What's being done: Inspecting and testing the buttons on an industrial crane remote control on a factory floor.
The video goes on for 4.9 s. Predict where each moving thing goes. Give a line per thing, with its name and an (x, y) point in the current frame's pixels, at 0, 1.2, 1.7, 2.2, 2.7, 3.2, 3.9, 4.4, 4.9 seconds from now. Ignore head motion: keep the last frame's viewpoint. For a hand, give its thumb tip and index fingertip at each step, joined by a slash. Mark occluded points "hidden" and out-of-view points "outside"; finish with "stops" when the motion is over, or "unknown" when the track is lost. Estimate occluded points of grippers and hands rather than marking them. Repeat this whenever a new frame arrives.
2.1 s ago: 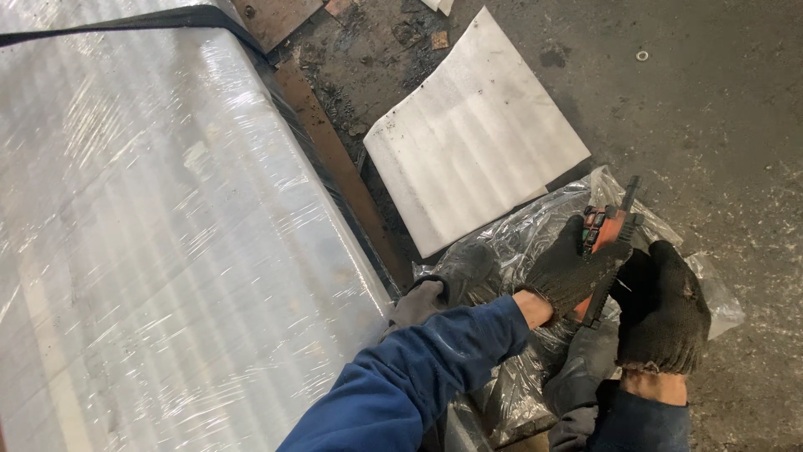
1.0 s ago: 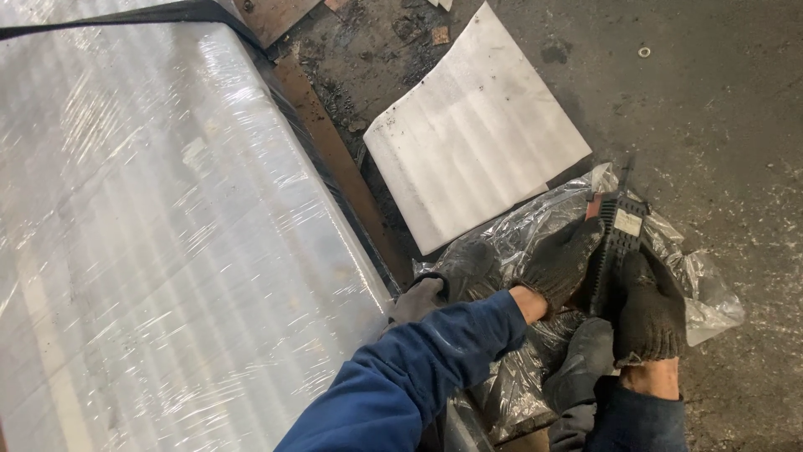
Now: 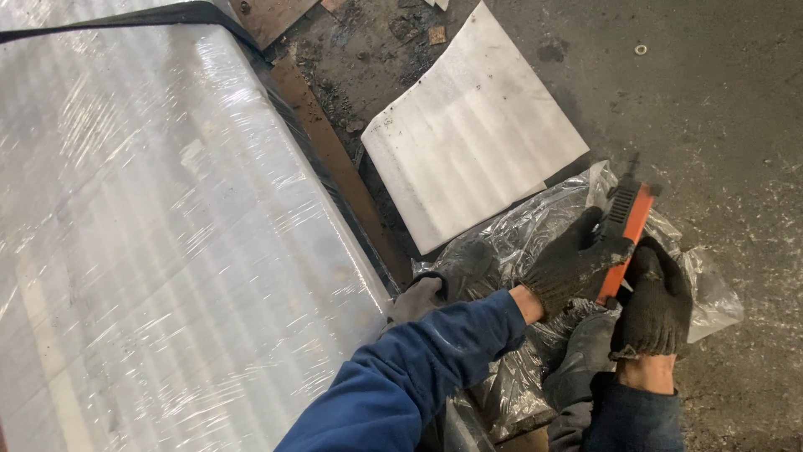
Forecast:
orange and black crane remote control: (620, 242) (617, 241) (638, 251) (632, 255) (625, 254) (612, 248) (621, 251) (630, 259) (614, 255)
left hand: (624, 248)/(596, 212) (640, 265)/(601, 217) (637, 262)/(617, 216) (632, 257)/(614, 219) (610, 236)/(609, 228) (606, 239)/(594, 212) (631, 253)/(593, 209) (621, 250)/(621, 223) (608, 230)/(599, 210)
right hand: (655, 256)/(650, 243) (636, 269)/(654, 247) (640, 267)/(646, 246) (621, 268)/(632, 250) (623, 268)/(636, 249) (636, 268)/(651, 245) (656, 262)/(655, 246) (631, 276)/(642, 261) (637, 262)/(639, 250)

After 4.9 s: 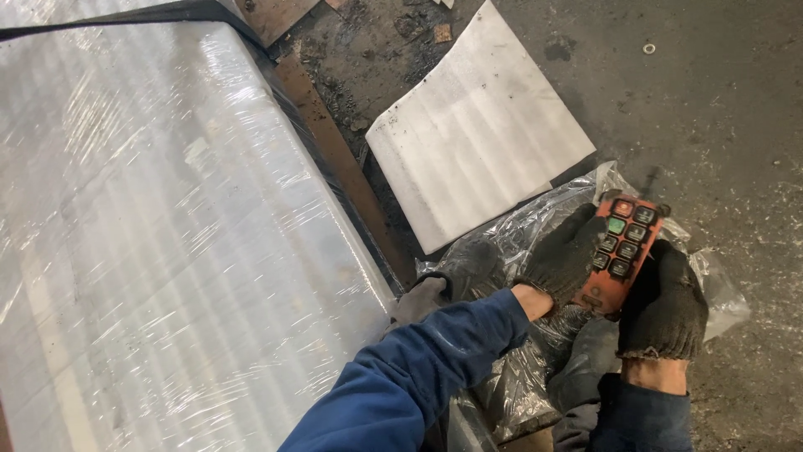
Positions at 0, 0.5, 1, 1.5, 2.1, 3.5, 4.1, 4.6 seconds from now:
orange and black crane remote control: (619, 254) (613, 249) (632, 263) (637, 268) (624, 257) (631, 262) (613, 262) (612, 265)
left hand: (613, 229)/(603, 209) (649, 262)/(589, 200) (645, 263)/(615, 211) (635, 265)/(638, 224) (625, 245)/(603, 213) (622, 245)/(615, 217) (641, 253)/(587, 201) (644, 255)/(607, 210)
right hand: (642, 261)/(643, 249) (638, 268)/(662, 246) (644, 264)/(649, 249) (644, 266)/(652, 253) (641, 265)/(657, 246) (629, 268)/(646, 259) (655, 269)/(665, 252) (645, 270)/(666, 254)

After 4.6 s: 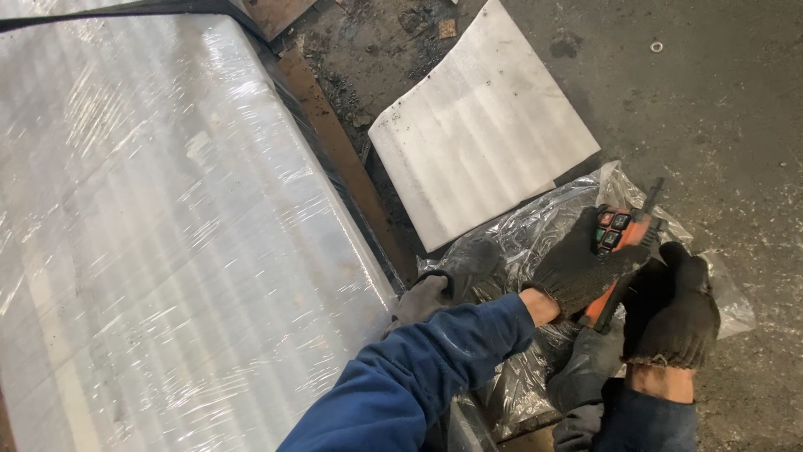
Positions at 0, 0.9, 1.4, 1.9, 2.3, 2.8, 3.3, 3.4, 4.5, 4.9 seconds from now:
orange and black crane remote control: (614, 265) (638, 279) (637, 276) (625, 266) (615, 264) (610, 263) (634, 278) (635, 278) (628, 262) (617, 258)
left hand: (648, 256)/(610, 209) (648, 273)/(653, 224) (630, 254)/(631, 220) (633, 250)/(607, 210) (651, 263)/(588, 199) (641, 258)/(582, 197) (650, 272)/(627, 211) (647, 272)/(628, 212) (620, 244)/(610, 217) (631, 244)/(600, 210)
right hand: (647, 271)/(668, 254) (656, 263)/(652, 248) (664, 254)/(654, 244) (630, 270)/(653, 259) (642, 271)/(655, 248) (638, 272)/(656, 245) (643, 266)/(654, 237) (654, 263)/(654, 233) (635, 266)/(641, 251) (645, 266)/(650, 255)

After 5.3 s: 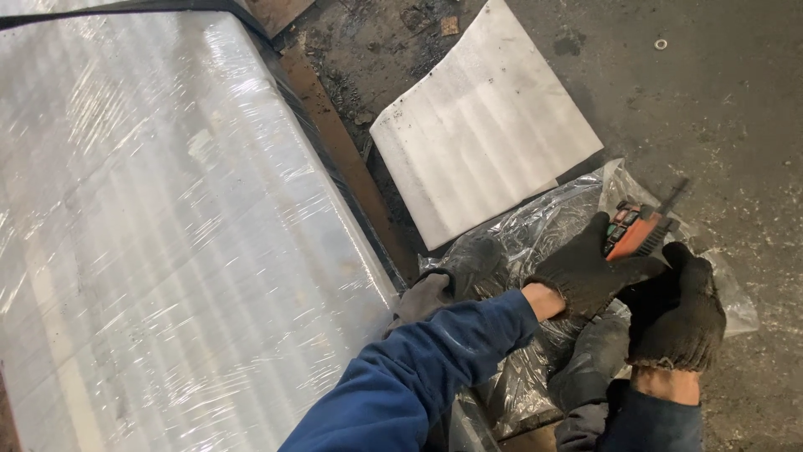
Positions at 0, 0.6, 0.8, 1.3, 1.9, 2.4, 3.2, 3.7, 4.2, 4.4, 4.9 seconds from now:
orange and black crane remote control: (622, 255) (641, 269) (637, 265) (622, 260) (641, 269) (627, 256) (649, 274) (643, 275) (636, 264) (625, 258) (627, 258)
left hand: (662, 271)/(620, 218) (651, 270)/(646, 226) (638, 251)/(625, 213) (655, 269)/(594, 200) (642, 257)/(638, 220) (644, 246)/(613, 207) (672, 298)/(648, 211) (656, 280)/(654, 232) (627, 243)/(616, 214) (648, 261)/(605, 203) (644, 259)/(607, 202)
right hand: (665, 259)/(661, 246) (694, 259)/(662, 239) (684, 262)/(653, 241) (633, 275)/(666, 250) (703, 265)/(671, 251) (619, 276)/(652, 246) (674, 269)/(677, 253) (699, 266)/(672, 243) (655, 269)/(656, 253) (674, 269)/(659, 251) (650, 275)/(663, 250)

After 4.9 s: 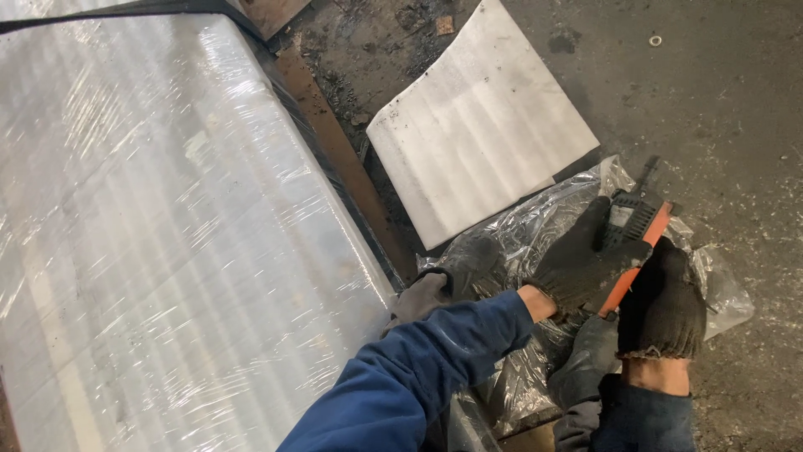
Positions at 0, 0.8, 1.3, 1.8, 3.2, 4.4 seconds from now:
orange and black crane remote control: (625, 255) (637, 245) (647, 258) (619, 252) (603, 245) (596, 270)
left hand: (642, 256)/(604, 199) (645, 273)/(623, 193) (650, 297)/(645, 203) (598, 219)/(610, 194) (599, 218)/(600, 199) (600, 234)/(608, 222)
right hand: (649, 272)/(661, 247) (627, 273)/(651, 243) (611, 266)/(626, 233) (626, 265)/(631, 238) (662, 247)/(610, 260) (614, 271)/(610, 240)

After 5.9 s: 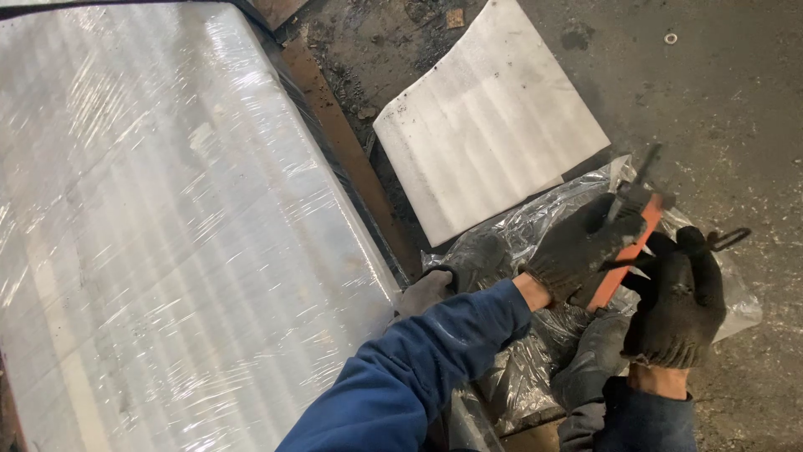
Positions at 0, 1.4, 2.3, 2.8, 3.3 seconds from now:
orange and black crane remote control: (619, 247) (615, 239) (620, 239) (624, 243) (638, 257)
left hand: (634, 234)/(624, 200) (650, 239)/(629, 207) (639, 240)/(597, 192) (644, 243)/(612, 197) (647, 257)/(630, 215)
right hand: (677, 253)/(685, 231) (644, 262)/(646, 234) (643, 257)/(662, 235) (668, 259)/(670, 233) (649, 266)/(660, 254)

